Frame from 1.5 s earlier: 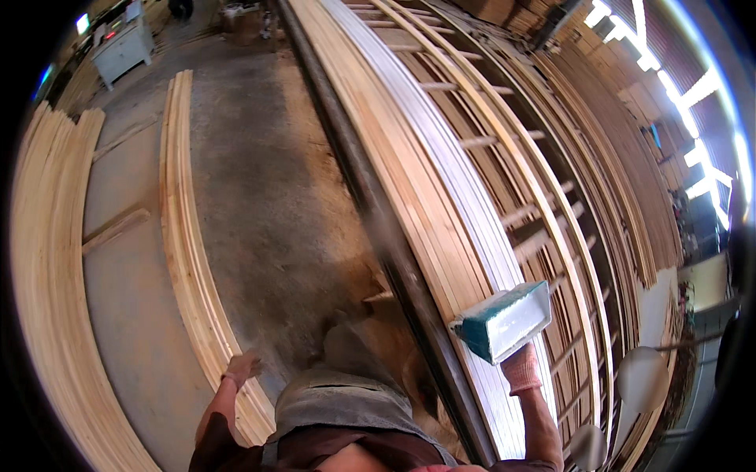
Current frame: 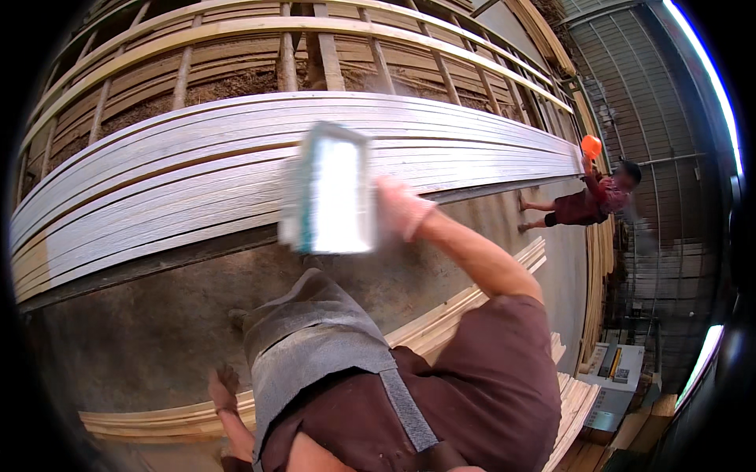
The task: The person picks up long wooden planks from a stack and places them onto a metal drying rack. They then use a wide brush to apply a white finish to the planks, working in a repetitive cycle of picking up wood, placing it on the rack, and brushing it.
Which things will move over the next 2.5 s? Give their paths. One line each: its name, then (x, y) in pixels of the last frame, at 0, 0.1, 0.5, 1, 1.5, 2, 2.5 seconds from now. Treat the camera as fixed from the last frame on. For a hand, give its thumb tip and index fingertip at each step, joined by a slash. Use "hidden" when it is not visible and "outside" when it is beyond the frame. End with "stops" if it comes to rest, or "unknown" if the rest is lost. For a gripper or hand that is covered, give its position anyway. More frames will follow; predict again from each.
teal box-shaped paint applicator brush: (331, 191) (392, 189) (516, 215) (517, 173) (491, 187) (430, 162) (308, 148)
left hand: (211, 368)/(226, 365) (208, 364)/(223, 361) (246, 341)/(254, 345) (210, 372)/(226, 372) (235, 367)/(244, 368) (222, 343)/(235, 343) (220, 353)/(231, 353)
right hand: (369, 207)/(372, 197) (440, 205)/(438, 195) (509, 231)/(509, 222) (512, 193)/(515, 191) (490, 210)/(487, 201) (440, 192)/(437, 185) (337, 178)/(339, 177)

